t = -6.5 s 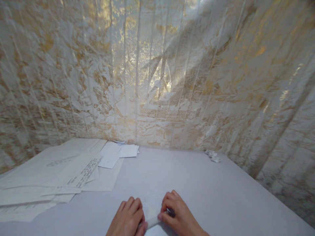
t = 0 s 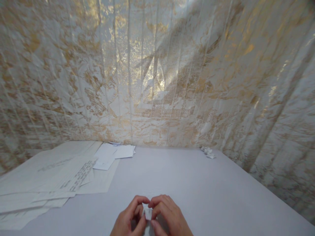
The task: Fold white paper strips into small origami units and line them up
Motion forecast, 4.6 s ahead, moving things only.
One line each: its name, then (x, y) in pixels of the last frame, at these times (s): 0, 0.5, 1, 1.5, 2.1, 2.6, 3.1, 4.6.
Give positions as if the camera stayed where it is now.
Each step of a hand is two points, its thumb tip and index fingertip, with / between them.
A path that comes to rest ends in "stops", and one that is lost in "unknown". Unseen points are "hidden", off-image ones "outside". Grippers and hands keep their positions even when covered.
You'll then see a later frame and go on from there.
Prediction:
small folded white paper: (148, 212) (150, 217) (151, 215) (151, 205) (150, 213) (148, 212) stops
right hand: (153, 219)/(151, 221) (151, 213)/(152, 221) (153, 210)/(154, 216) (157, 201)/(154, 204) (160, 213)/(154, 214) (153, 218)/(150, 215) (155, 203)/(154, 206) (153, 201)/(152, 198)

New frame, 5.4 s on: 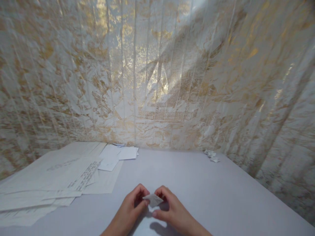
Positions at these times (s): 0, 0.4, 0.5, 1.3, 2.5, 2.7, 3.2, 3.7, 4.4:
small folded white paper: (153, 200) (153, 211) (153, 211) (154, 205) (153, 204) (152, 203) (151, 201) stops
left hand: (149, 201)/(147, 202) (148, 216)/(150, 212) (149, 215)/(149, 215) (145, 207)/(152, 202) (151, 205)/(153, 204) (152, 204)/(154, 200) (149, 197)/(147, 195) (153, 199)/(152, 206) (151, 204)/(149, 197)
right hand: (157, 213)/(155, 203) (161, 207)/(157, 208) (160, 211)/(156, 210) (162, 206)/(157, 203) (156, 211)/(151, 205) (153, 212)/(149, 203) (148, 201)/(151, 196) (149, 207)/(149, 201) (158, 201)/(150, 202)

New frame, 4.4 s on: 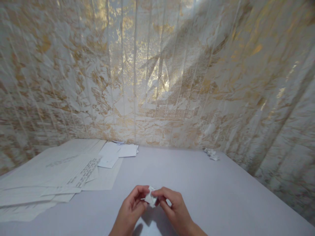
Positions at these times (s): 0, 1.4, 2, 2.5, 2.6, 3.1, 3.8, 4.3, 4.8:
small folded white paper: (151, 197) (156, 206) (151, 196) (152, 200) (151, 201) (153, 205) (156, 196) (149, 199) (151, 202)
left hand: (150, 201)/(149, 194) (157, 213)/(155, 210) (148, 203)/(151, 198) (151, 198)/(151, 204) (150, 198)/(149, 200) (151, 199)/(146, 198) (153, 201)/(153, 206) (151, 193)/(152, 202) (153, 198)/(152, 209)
right hand: (158, 198)/(150, 199) (153, 195)/(156, 203) (157, 202)/(152, 197) (155, 197)/(154, 203) (155, 198)/(155, 197) (151, 204)/(154, 201) (156, 202)/(159, 203) (159, 208)/(149, 200) (153, 203)/(155, 212)

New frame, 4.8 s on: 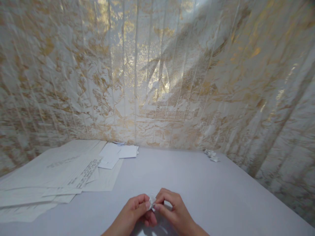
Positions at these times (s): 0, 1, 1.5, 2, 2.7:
left hand: (154, 200)/(153, 211) (154, 199)/(153, 214) (153, 203)/(150, 203) (147, 193)/(146, 200) (152, 206)/(151, 202)
right hand: (154, 204)/(155, 213) (153, 204)/(153, 196) (152, 203)/(152, 206) (157, 194)/(158, 198) (151, 203)/(154, 207)

